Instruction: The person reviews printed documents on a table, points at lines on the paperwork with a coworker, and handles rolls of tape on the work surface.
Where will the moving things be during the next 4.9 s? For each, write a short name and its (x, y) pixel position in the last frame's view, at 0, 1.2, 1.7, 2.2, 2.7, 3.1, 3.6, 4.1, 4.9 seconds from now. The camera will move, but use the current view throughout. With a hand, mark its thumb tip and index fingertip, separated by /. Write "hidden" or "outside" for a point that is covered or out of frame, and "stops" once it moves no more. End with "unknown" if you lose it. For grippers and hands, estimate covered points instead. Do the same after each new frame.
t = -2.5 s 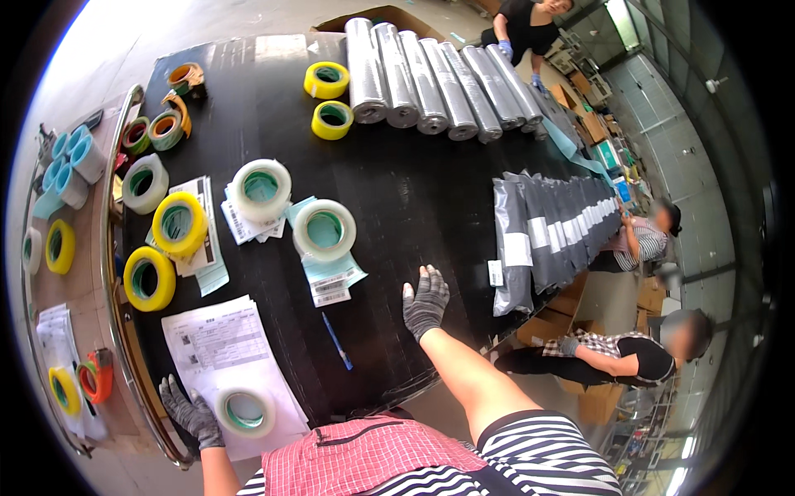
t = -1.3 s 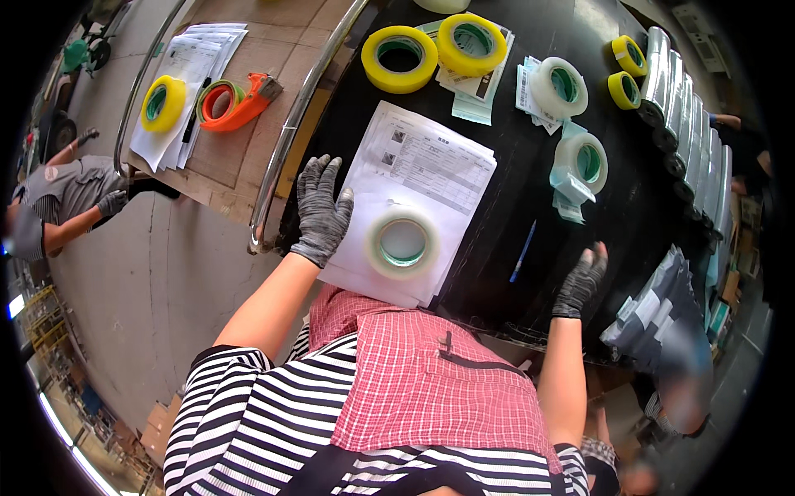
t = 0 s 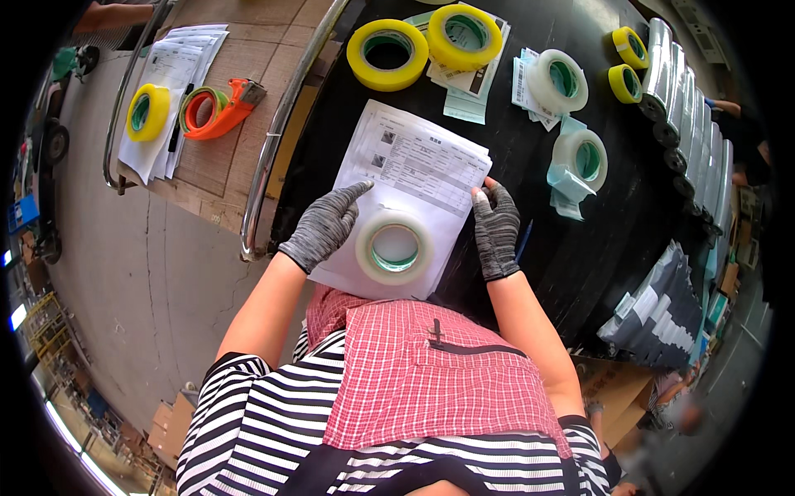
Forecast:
sheaf of printed paper forms: (405, 198) (397, 222) (397, 224) (397, 224) (401, 217) (401, 219) (405, 217) (390, 221) (397, 215)
left hand: (352, 209)/(368, 187) (341, 203)/(331, 165) (358, 191)/(354, 150) (349, 197)/(353, 184) (358, 206)/(363, 192) (358, 210)/(361, 195) (360, 211)/(362, 197) (357, 207)/(358, 195) (362, 209)/(361, 190)
right hand: (472, 193)/(484, 182) (442, 282)/(439, 273) (441, 282)/(439, 273) (444, 282)/(442, 274) (449, 272)/(440, 259) (465, 202)/(480, 181) (461, 199)/(471, 189) (446, 260)/(434, 250) (444, 248)/(441, 237)

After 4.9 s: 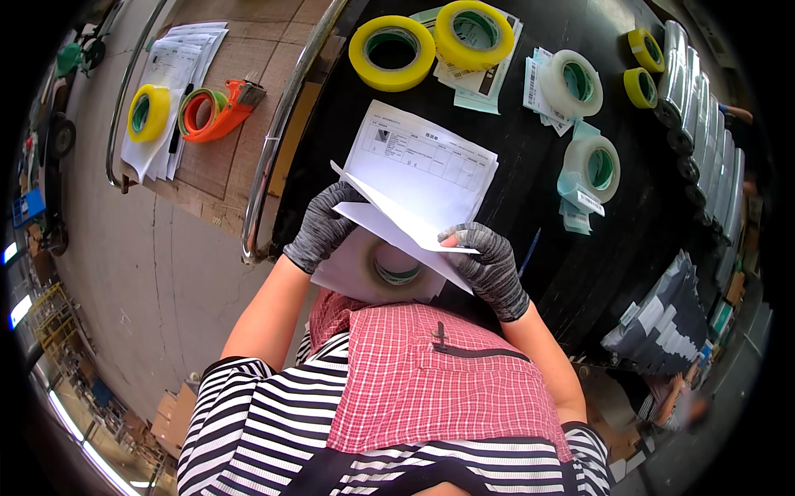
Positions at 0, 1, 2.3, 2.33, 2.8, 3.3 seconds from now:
sheaf of printed paper forms: (400, 223) (418, 208) (629, 261) (630, 265) (643, 306) (624, 272)
clear tape roll with green core: (393, 262) (393, 262) (413, 219) (401, 215) stops
left hand: (366, 213)/(366, 193) (370, 184)/(360, 169) (429, 222)/(431, 182) (463, 234)/(464, 184) (620, 313)/(622, 277) (612, 266)/(618, 238)
right hand: (448, 258)/(446, 246) (535, 215)/(481, 199) (627, 317)/(627, 298) (630, 321)/(629, 301) (653, 329)/(649, 312) (646, 273)/(643, 268)

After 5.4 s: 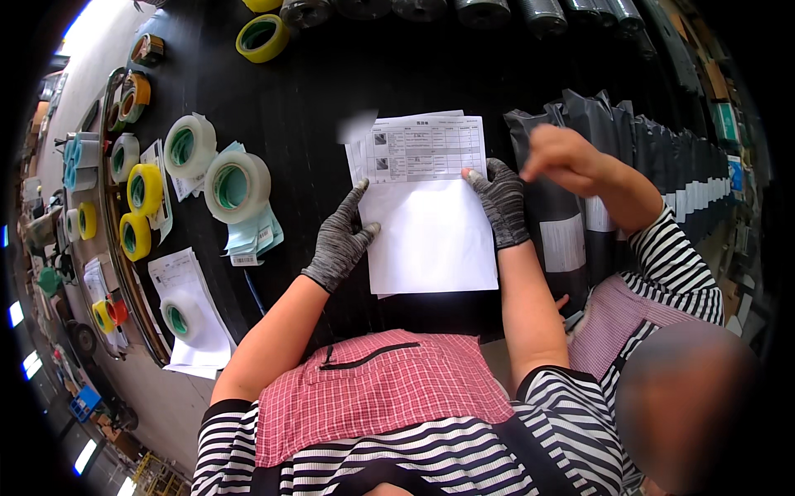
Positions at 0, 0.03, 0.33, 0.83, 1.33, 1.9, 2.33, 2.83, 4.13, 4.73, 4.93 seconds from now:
sheaf of printed paper forms: (427, 202) (426, 202) (425, 203) (422, 204) (419, 205) (423, 212) (423, 212) (423, 209) (435, 216) (440, 219) (445, 217)
right hand: (463, 172)/(468, 166) (469, 171)/(477, 167) (462, 171)/(474, 169) (460, 175)/(479, 161) (437, 217)/(430, 186) (435, 219)/(424, 182) (434, 219)/(423, 181) (437, 217)/(424, 179) (428, 216)/(421, 179) stops

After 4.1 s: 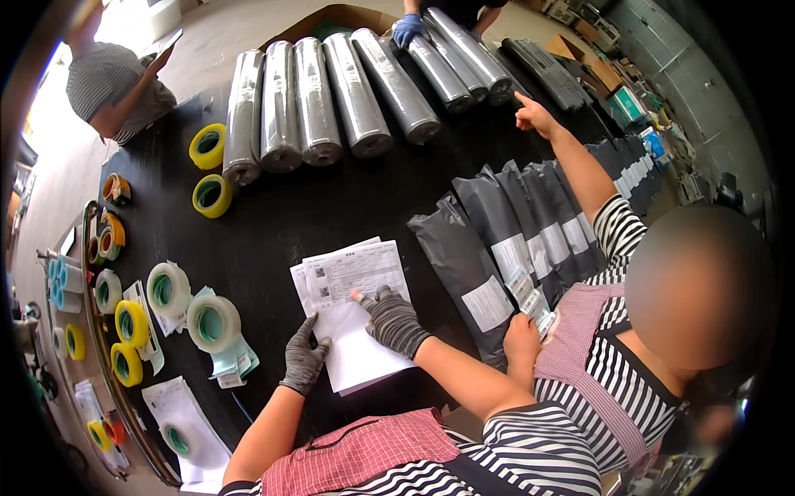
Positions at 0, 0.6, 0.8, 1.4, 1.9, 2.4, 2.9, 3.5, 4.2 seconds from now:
sheaf of printed paper forms: (358, 315) (366, 318) (369, 316) (347, 315) (332, 325) (316, 332) (385, 106) (425, 80) (511, 12)
left hand: (331, 341)/(316, 313) (327, 339)/(316, 313) (330, 339)/(318, 312) (334, 337)/(319, 312) (334, 340)/(313, 307) (321, 339)/(310, 312) (285, 315)/(263, 284) (315, 326)/(303, 301) (318, 322)/(307, 297)
right hand: (373, 321)/(360, 293) (372, 318)/(358, 290) (373, 318)/(360, 291) (376, 319)/(362, 288) (376, 322)/(361, 291) (357, 282)/(362, 232) (436, 131)/(433, 138) (438, 115)/(429, 120) (421, 169)/(408, 177)

